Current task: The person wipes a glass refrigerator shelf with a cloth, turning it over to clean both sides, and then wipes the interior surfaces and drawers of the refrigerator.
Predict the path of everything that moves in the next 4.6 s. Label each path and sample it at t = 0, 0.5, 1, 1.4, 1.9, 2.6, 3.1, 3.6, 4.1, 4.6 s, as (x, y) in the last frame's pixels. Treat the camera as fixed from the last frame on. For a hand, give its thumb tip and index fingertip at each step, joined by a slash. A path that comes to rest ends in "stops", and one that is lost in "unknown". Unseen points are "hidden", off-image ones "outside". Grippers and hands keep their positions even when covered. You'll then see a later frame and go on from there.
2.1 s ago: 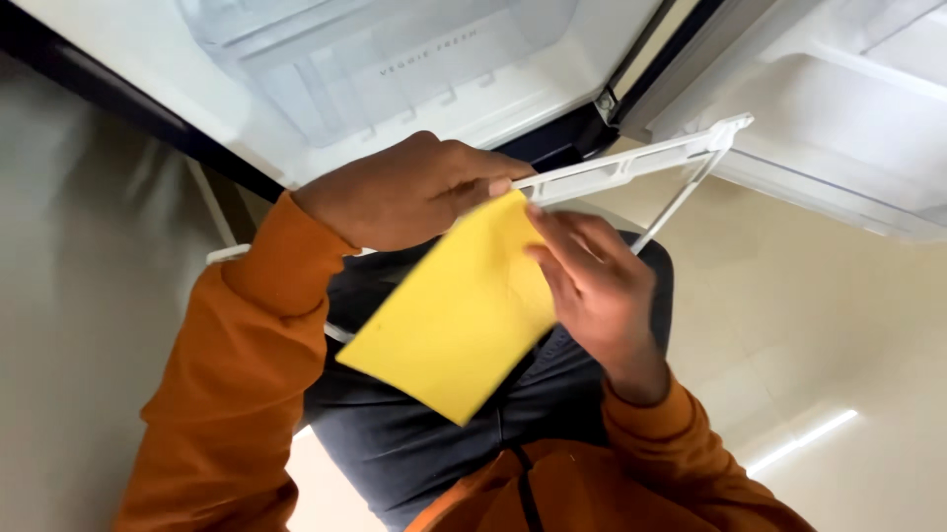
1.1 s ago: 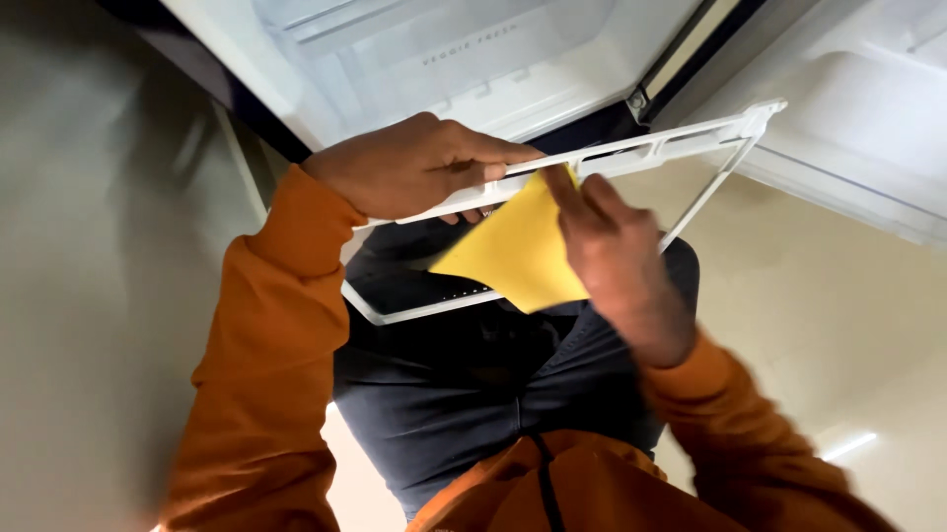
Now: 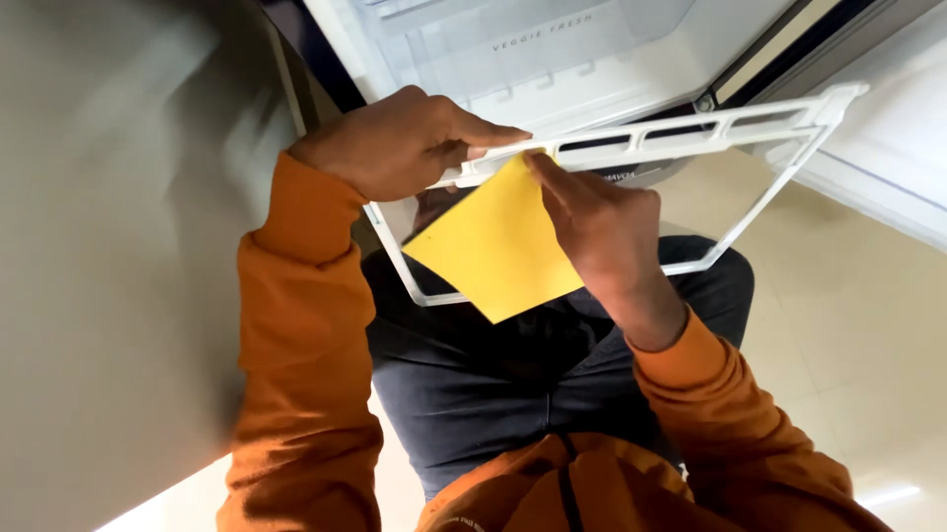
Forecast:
white-framed glass refrigerator shelf: (577, 214) (576, 221) (586, 218) (601, 221) (583, 220) (576, 226) (591, 222) (592, 225) (590, 233) (592, 242)
yellow cleaning cloth: (496, 248) (420, 267) (387, 262) (511, 278) (595, 218) (428, 255) (502, 236) (509, 279) (667, 174) (700, 184)
left hand: (457, 159)/(519, 139) (475, 172)/(528, 149) (471, 168)/(529, 146) (479, 170)/(516, 142) (478, 158)/(515, 136) (481, 161)/(512, 139) (485, 170)/(517, 140) (473, 183)/(516, 142) (473, 188)/(513, 147) (490, 187)/(526, 146)
right hand: (532, 184)/(530, 153) (462, 219)/(457, 198) (406, 231)/(405, 200) (561, 237)/(553, 220) (638, 185)/(656, 173) (400, 260)/(378, 239) (492, 233)/(473, 222) (494, 295)/(478, 275) (636, 191)/(707, 145) (671, 178)/(749, 139)

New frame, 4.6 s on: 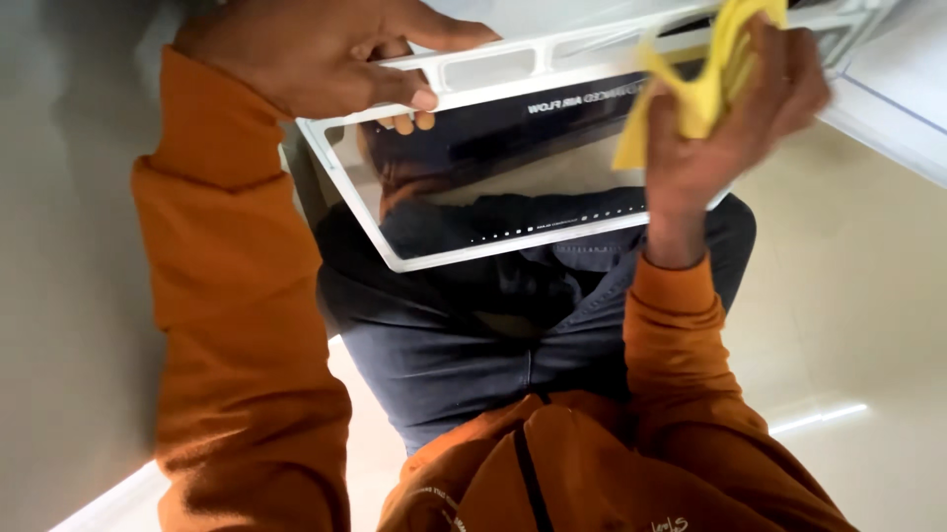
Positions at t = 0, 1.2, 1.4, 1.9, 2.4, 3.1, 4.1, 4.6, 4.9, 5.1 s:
white-framed glass refrigerator shelf: (559, 160) (552, 175) (572, 174) (563, 172) (568, 162) (563, 158) (550, 160) (548, 152) (547, 148) (540, 150)
yellow cleaning cloth: (698, 89) (636, 200) (578, 278) (712, 190) (761, 128) (646, 173) (454, 295) (444, 264) (402, 182) (400, 202)
left hand: (431, 81)/(480, 24) (417, 100)/(467, 47) (425, 108)/(476, 51) (425, 119)/(453, 54) (421, 98)/(470, 51) (426, 82)/(461, 22) (370, 113)/(393, 90) unknown
right hand: (664, 81)/(768, 27) (631, 223)/(610, 192) (602, 287)/(577, 267) (735, 206)/(753, 153) (770, 172)/(782, 117) (647, 204)/(637, 167) (485, 293)/(447, 277) (438, 274)/(406, 259) (402, 200)/(361, 179) (380, 220)/(352, 201)

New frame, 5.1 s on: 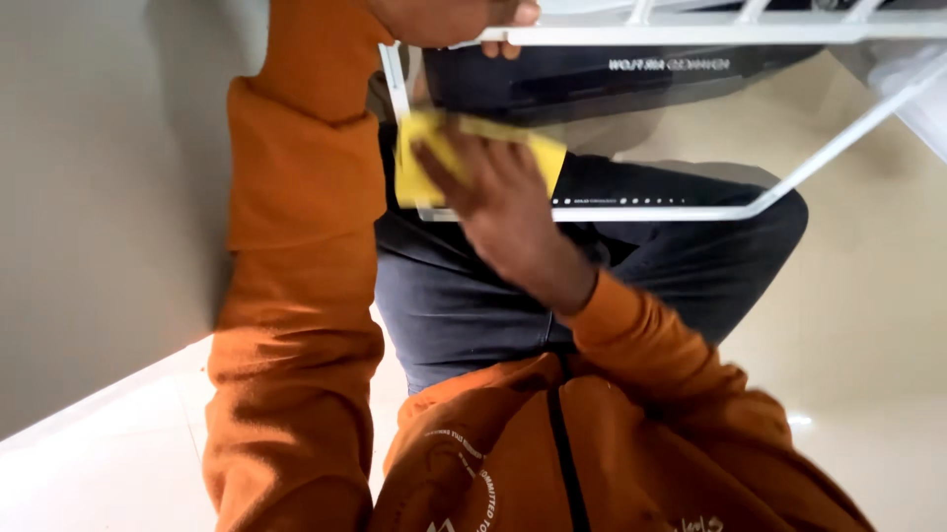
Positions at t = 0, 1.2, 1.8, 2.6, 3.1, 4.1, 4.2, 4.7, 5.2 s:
white-framed glass refrigerator shelf: (629, 126) (618, 153) (612, 151) (626, 158) (646, 154) (635, 242) (702, 206) (692, 150) (663, 119)
yellow cleaning cloth: (471, 157) (426, 115) (848, 80) (888, 104) (860, 224) outside outside (936, 197) (844, 158)
left hand: (500, 2)/(511, 30) outside/(513, 9) outside (499, 92)/(534, 2) (510, 106)/(551, 12) (369, 93)/(375, 34) (453, 94)/(437, 21) (530, 77)/outside (519, 34)/outside
right hand: (445, 172)/(422, 145) (439, 162)/(358, 127) (888, 145)/(913, 62) (867, 141)/(859, 100) (884, 233)/(876, 220) outside outside outside (899, 129)/(879, 109)

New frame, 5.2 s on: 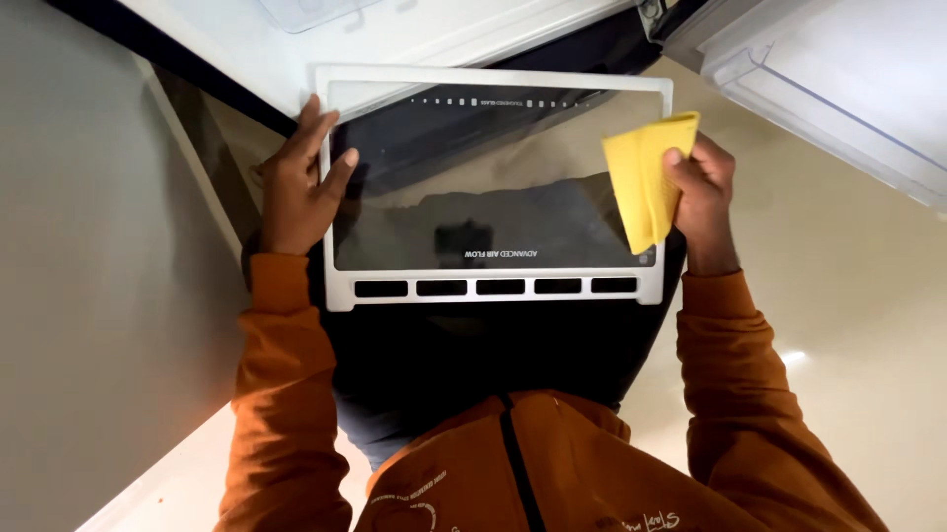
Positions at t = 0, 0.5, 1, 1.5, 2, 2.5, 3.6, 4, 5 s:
white-framed glass refrigerator shelf: (496, 185) (495, 194) (498, 198) (503, 197) (488, 188) (475, 186) (488, 187) (483, 210) (490, 191)
yellow cleaning cloth: (648, 177) (629, 87) (457, 199) (410, 248) (603, 187) (356, 116) (663, 148) (601, 283) (513, 175)
left hand: (353, 154)/(334, 115) (395, 109)/(415, 90) (393, 99)/(404, 85) (393, 103)/(400, 98) (348, 83)/(358, 88) (294, 88)/(343, 81) (318, 80)/(347, 94) (335, 107)/(359, 115) (309, 116)/(313, 129)
right hand: (673, 148)/(657, 135) (617, 132)/(598, 95) (480, 252)/(443, 250) (394, 316)/(375, 294) (592, 238)/(556, 210) (398, 127)/(355, 114) (624, 184)/(628, 142) (624, 283)/(613, 274) (492, 207)/(461, 174)

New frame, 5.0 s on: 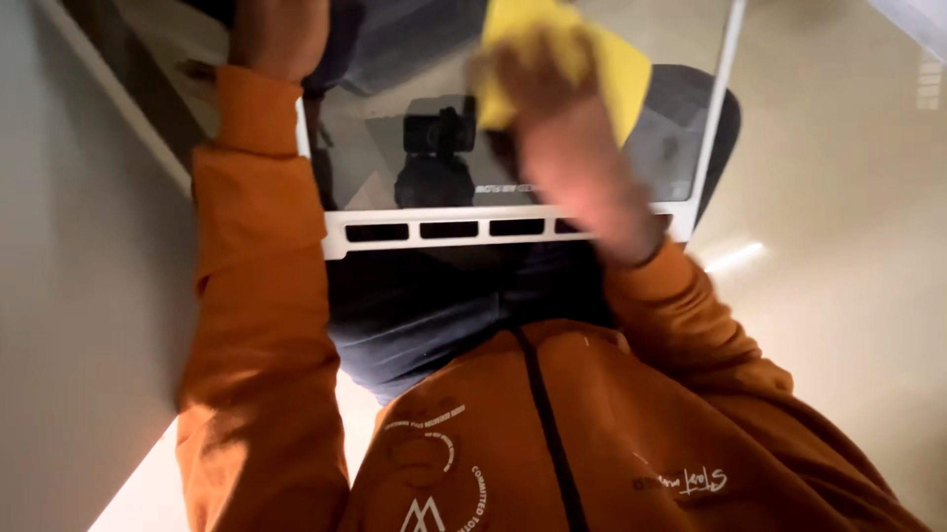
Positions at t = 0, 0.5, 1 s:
yellow cleaning cloth: (565, 66) (723, 100) (497, 174)
right hand: (535, 108)/(502, 63) (708, 57)/(705, 47) (470, 231)/(448, 223)

